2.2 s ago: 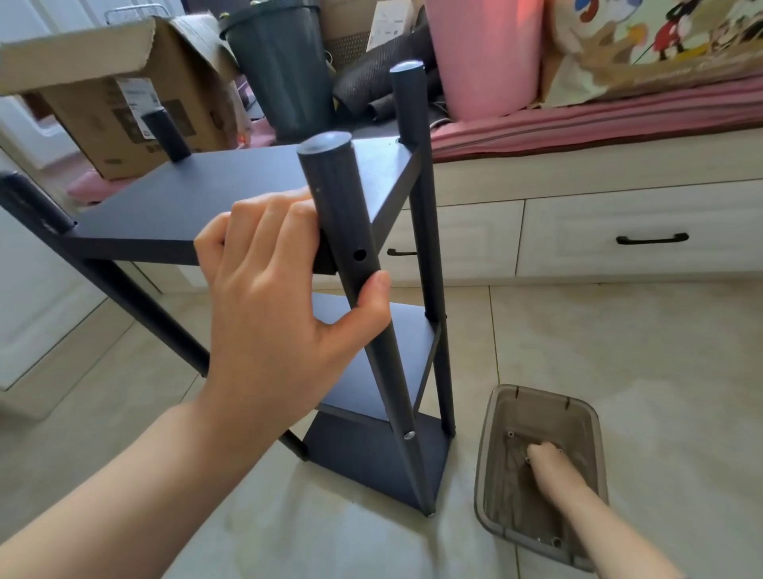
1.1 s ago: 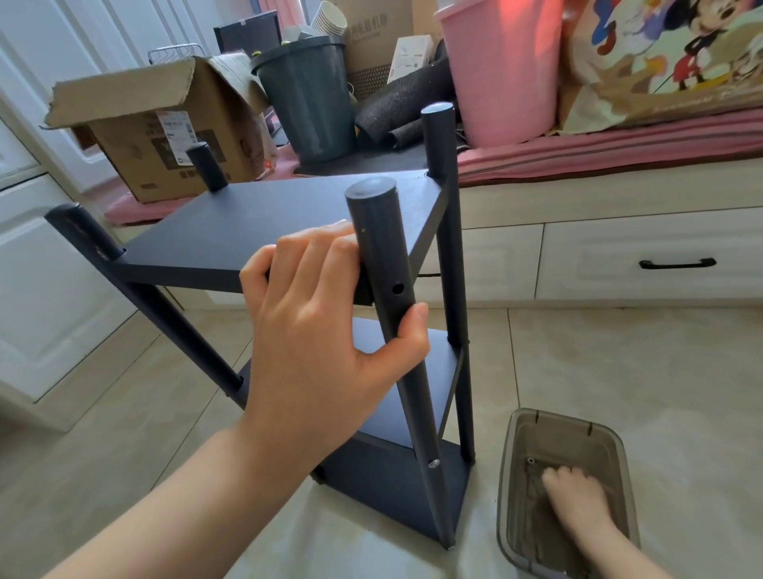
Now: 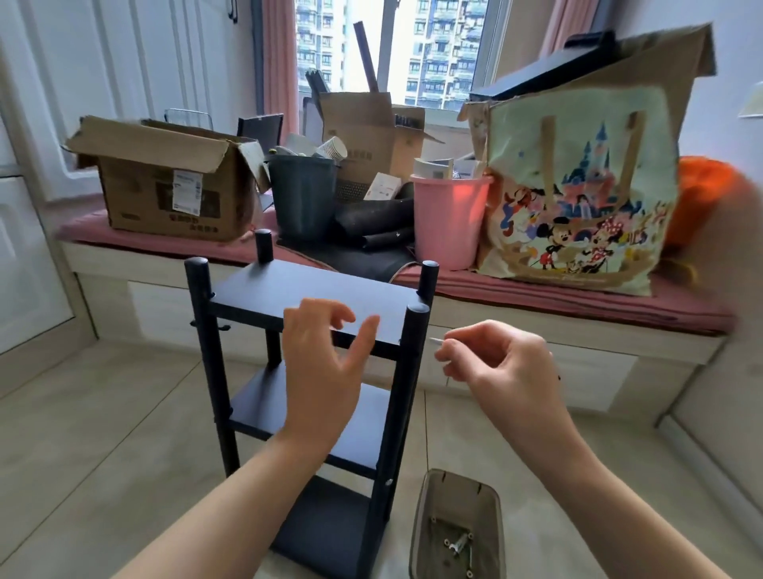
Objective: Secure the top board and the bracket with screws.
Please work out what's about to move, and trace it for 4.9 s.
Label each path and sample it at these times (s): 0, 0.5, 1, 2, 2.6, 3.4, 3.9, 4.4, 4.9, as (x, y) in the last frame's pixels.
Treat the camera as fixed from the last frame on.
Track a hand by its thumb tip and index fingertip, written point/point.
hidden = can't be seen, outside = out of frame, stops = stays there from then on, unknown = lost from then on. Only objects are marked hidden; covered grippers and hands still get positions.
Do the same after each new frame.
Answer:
black three-tier shelf rack: (316, 406) (303, 397) stops
small silver screw: (438, 341) (423, 358) (417, 359) stops
left hand: (374, 311)/(356, 322) (389, 333)/(400, 347) (390, 335)/(402, 349) (385, 330)/(400, 346) stops
right hand: (444, 343)/(442, 345) (429, 368)/(428, 361) (419, 369)/(420, 358) (412, 363)/(415, 357) (416, 356)/(419, 357) (421, 359)/(415, 360) (419, 357)/(413, 362) (421, 357)/(419, 362) (413, 357)/(417, 362)

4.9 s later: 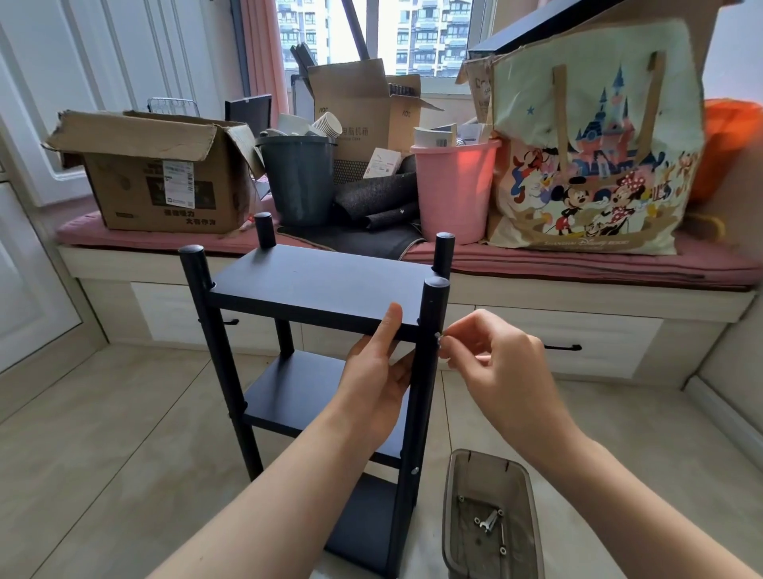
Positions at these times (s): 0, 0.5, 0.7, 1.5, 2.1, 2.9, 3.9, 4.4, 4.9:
left hand: (400, 311)/(419, 321) (401, 310)/(419, 320) (401, 310)/(418, 318) (424, 321)/(434, 325) stops
right hand: (438, 337)/(443, 343) (435, 334)/(446, 331) (432, 334)/(440, 287) (448, 329)/(445, 308) (444, 338)/(446, 317) (444, 346)/(447, 338) stops

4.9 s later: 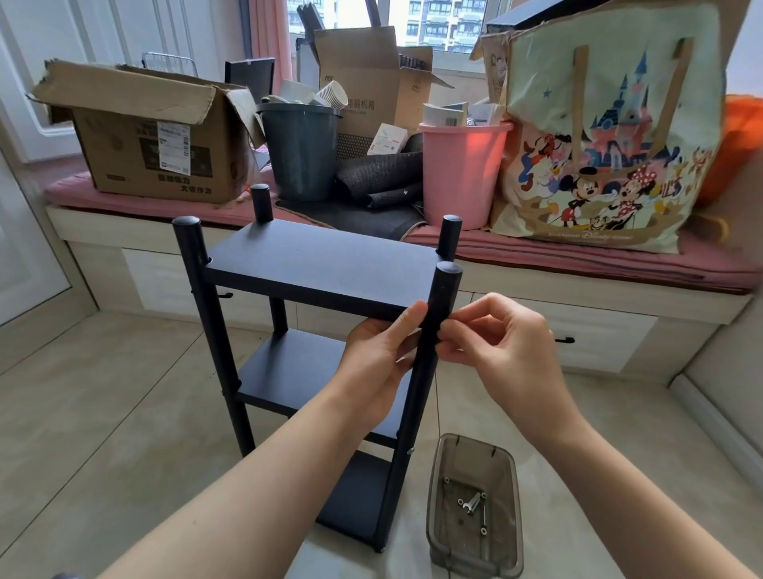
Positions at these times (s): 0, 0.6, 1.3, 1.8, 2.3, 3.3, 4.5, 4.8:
left hand: (422, 308)/(432, 309) (424, 307)/(441, 313) (415, 293)/(421, 306) (414, 291)/(422, 304) (411, 288)/(417, 309) (412, 294)/(411, 316) stops
right hand: (444, 326)/(450, 325) (440, 314)/(452, 276) (436, 324)/(416, 294) (438, 325)/(417, 293) (431, 319)/(418, 296) (437, 333)/(425, 294) (435, 334)/(442, 334) (435, 332)/(437, 331)

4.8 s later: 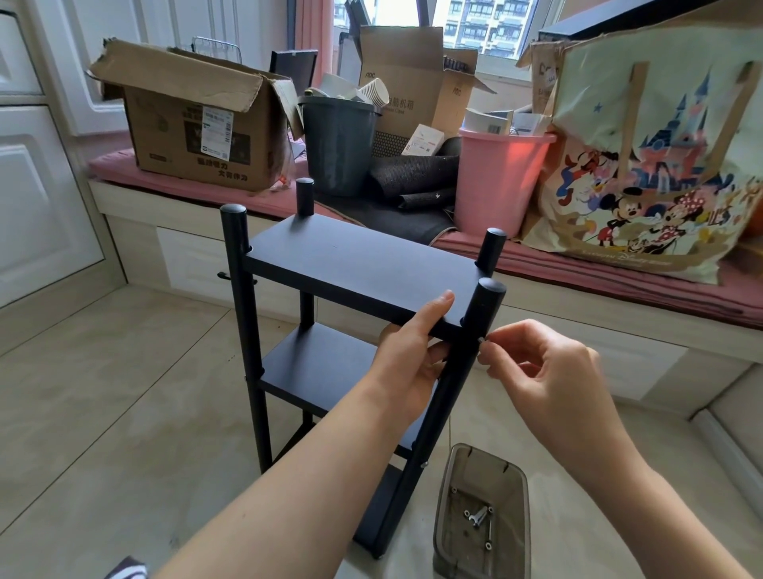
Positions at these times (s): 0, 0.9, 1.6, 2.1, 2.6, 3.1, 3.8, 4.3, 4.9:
black three-tier shelf rack: (343, 364) (347, 361) (344, 359) (343, 356) (348, 352) (349, 350) (350, 350) (350, 348) (354, 345)
small silver screw: (482, 341) (488, 337) (487, 341) (486, 337) (485, 333) (487, 328) (488, 327) stops
left hand: (454, 300)/(454, 325) (469, 321)/(479, 324) (464, 327)/(470, 324) (469, 321)/(466, 325) (470, 317)/(470, 323) (470, 316)/(474, 321) (470, 313)/(472, 321) (467, 307)/(474, 316) (468, 303)/(481, 310)
right hand: (479, 346)/(481, 346) (488, 339)/(500, 276) (492, 344)/(465, 307) (486, 345)/(478, 300) (486, 337)/(486, 298) (486, 333)/(489, 330) (494, 325)/(494, 318) (478, 325)/(472, 284) (485, 322)/(477, 281)

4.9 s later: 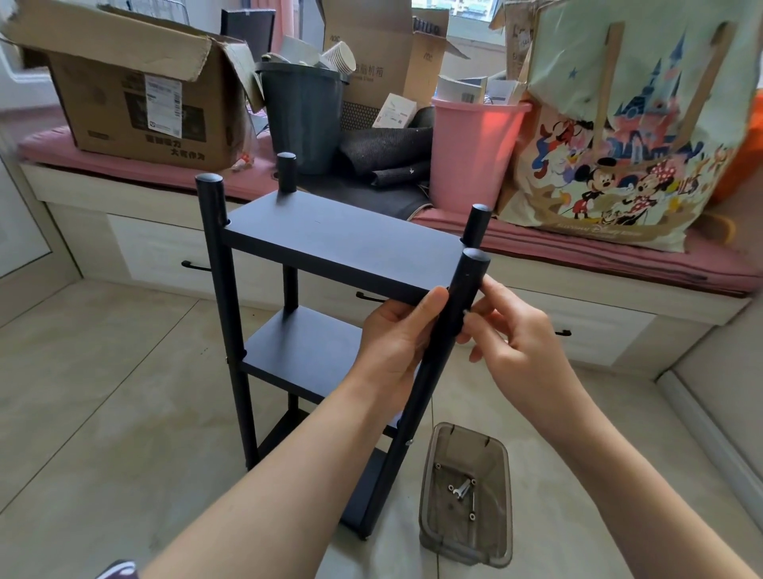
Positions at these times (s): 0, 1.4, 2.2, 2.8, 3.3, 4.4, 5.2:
black three-tier shelf rack: (327, 343) (327, 342) (323, 354) (318, 354) (316, 355) (321, 368) (321, 366)
small silver screw: (465, 313) (464, 317) (455, 340) (455, 341) (452, 340) stops
left hand: (446, 292)/(460, 297) (443, 298)/(457, 299) (470, 350)/(456, 331) (469, 356)/(452, 338) (467, 353)/(449, 332) (448, 346)/(449, 322) (425, 319)/(441, 319)
right hand: (464, 312)/(455, 271) (468, 322)/(463, 283) (463, 235)/(452, 262) (488, 193)/(440, 261) (471, 204)/(452, 260) (452, 353)/(443, 299) (446, 343)/(452, 265)

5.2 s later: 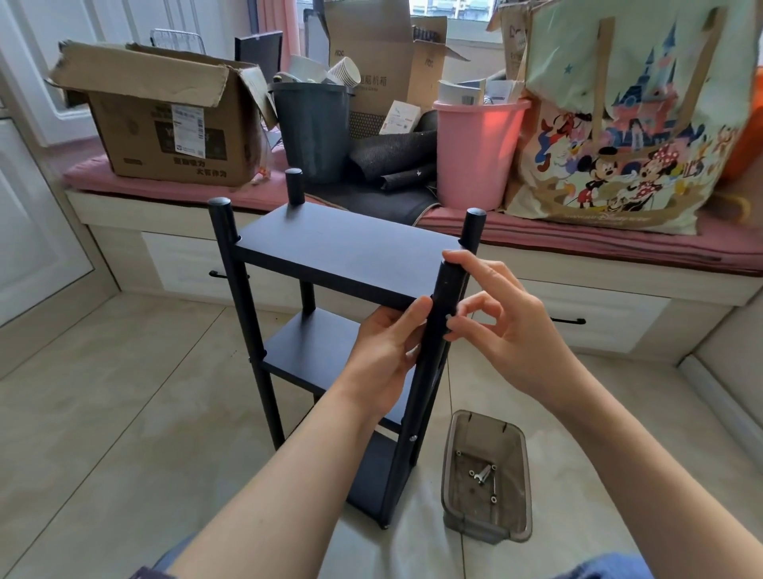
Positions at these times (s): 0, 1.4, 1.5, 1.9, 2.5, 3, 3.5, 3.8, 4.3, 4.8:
left hand: (430, 301)/(445, 301) (428, 295)/(440, 290) (428, 295)/(439, 291) (429, 297)/(439, 285) (371, 250)/(381, 257) (368, 255)/(377, 248) (366, 258)/(375, 251) (365, 260)/(372, 254) (427, 285)/(429, 281) (423, 286)/(443, 289)

